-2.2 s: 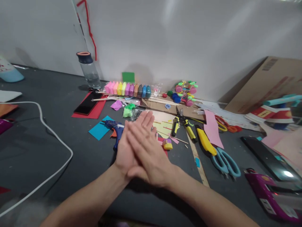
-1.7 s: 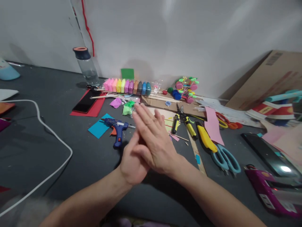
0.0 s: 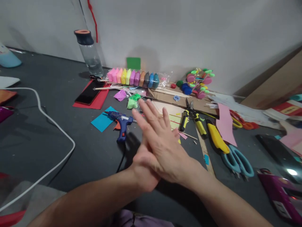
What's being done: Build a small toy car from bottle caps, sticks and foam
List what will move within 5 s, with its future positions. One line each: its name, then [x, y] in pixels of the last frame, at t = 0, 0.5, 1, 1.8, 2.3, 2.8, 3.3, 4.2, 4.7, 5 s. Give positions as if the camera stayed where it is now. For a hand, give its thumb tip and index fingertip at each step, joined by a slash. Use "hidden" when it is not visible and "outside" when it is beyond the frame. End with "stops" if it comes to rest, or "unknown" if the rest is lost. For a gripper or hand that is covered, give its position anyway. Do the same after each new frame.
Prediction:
two-tone green modeling clay: [150, 141] [154, 142] [178, 137] [179, 134] [175, 133] [176, 135] [174, 134] [170, 134] [170, 132] [172, 133]
left hand: [146, 119]/[157, 110] [144, 116]/[168, 116] [177, 130]/[173, 134] [184, 138]/[182, 131] [178, 132]/[180, 130] [174, 127]/[181, 139] [174, 125]/[182, 128] [173, 125]/[174, 124] [174, 124]/[169, 132] [176, 125]/[174, 130]
right hand: [132, 162]/[132, 115] [156, 146]/[149, 134] [173, 139]/[170, 132] [180, 139]/[178, 131] [178, 137]/[174, 132] [172, 138]/[170, 129] [168, 135]/[163, 124] [166, 137]/[162, 124] [167, 136]/[164, 125] [169, 136]/[164, 126]

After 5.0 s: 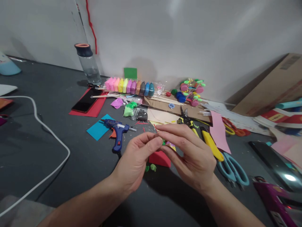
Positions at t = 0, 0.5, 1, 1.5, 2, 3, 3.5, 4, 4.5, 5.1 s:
two-tone green modeling clay: [163, 143] [164, 144] [164, 144] [165, 145] [175, 153] [177, 155] [175, 155] [176, 156] [174, 156] [173, 154]
left hand: [166, 135]/[165, 139] [165, 135]/[166, 138] [164, 134]/[166, 141] [167, 140]/[167, 145] [172, 146]/[177, 155] [175, 155]/[182, 155] [175, 152]/[176, 151] [182, 154]/[175, 153] [180, 156]/[179, 159] [180, 152]/[174, 156]
right hand: [160, 145]/[155, 136] [161, 146]/[156, 137] [162, 148]/[157, 137] [161, 147]/[156, 135] [173, 157]/[171, 146] [175, 157]/[176, 158] [175, 159]/[176, 149] [173, 163]/[174, 148] [175, 162]/[170, 147] [172, 159]/[171, 141]

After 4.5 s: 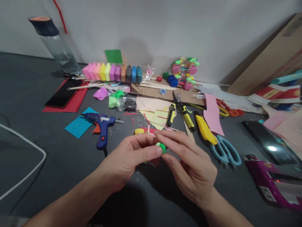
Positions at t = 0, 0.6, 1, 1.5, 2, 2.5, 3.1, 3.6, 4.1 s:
two-tone green modeling clay: [161, 148] [159, 145] [162, 151] [166, 155] [164, 155] [166, 155] [163, 148] [162, 148] [163, 150]
left hand: [166, 147]/[166, 150] [166, 143]/[160, 147] [170, 153]/[167, 156] [170, 156]/[168, 158] [170, 153]/[169, 154] [169, 150]/[170, 155] [167, 143]/[168, 152] [167, 145]/[166, 143] [166, 146]/[162, 150]
right hand: [162, 154]/[155, 138] [160, 151]/[157, 130] [159, 156]/[155, 141] [158, 160]/[154, 146] [156, 162]/[152, 143] [157, 157]/[151, 143] [161, 153]/[156, 134] [160, 153]/[156, 132] [163, 154]/[155, 133]

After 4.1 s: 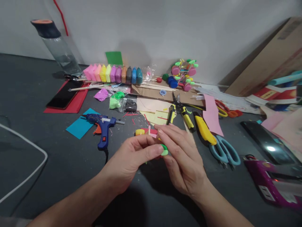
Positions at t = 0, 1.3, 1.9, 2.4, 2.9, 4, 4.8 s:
two-tone green modeling clay: [164, 150] [170, 154] [170, 156] [167, 156] [165, 156] [169, 156] [169, 159]
left hand: [167, 146]/[163, 150] [170, 149]/[169, 156] [171, 152]/[171, 160] [170, 149]/[170, 156] [170, 148]/[169, 152] [173, 155]/[170, 162] [169, 156]/[169, 162]
right hand: [164, 154]/[156, 134] [169, 160]/[154, 138] [169, 162]/[156, 146] [166, 160]/[156, 142] [162, 158]/[156, 141] [162, 159]/[159, 147] [164, 169]/[164, 151]

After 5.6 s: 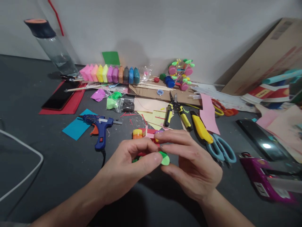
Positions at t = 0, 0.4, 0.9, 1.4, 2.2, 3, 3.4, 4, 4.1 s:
two-tone green modeling clay: [164, 158] [166, 154] [165, 153] [166, 154] [164, 152] [162, 135] [166, 132] [158, 142] [158, 142]
left hand: [164, 153]/[159, 165] [162, 145]/[170, 158] [163, 146]/[170, 155] [166, 147]/[171, 155] [162, 145]/[168, 152] [142, 127]/[149, 128] [149, 135]/[155, 134] [158, 142]/[155, 144] [159, 142]/[156, 144]
right hand: [160, 168]/[161, 148] [162, 160]/[162, 145] [164, 160]/[161, 142] [163, 160]/[160, 145] [162, 158]/[160, 144] [160, 138]/[160, 131] [165, 135]/[161, 127] [158, 147]/[154, 137] [157, 146]/[154, 137]

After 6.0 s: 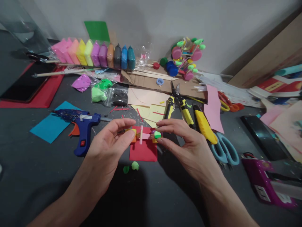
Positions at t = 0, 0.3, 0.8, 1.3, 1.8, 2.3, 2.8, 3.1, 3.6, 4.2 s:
right hand: [157, 136]/[156, 133] [156, 137]/[155, 133] [158, 137]/[156, 133] [157, 136]/[154, 133] [162, 130]/[158, 133] [157, 131]/[156, 139] [156, 132]/[156, 140] [156, 132]/[156, 140] [157, 130]/[156, 137] [157, 129]/[157, 134]

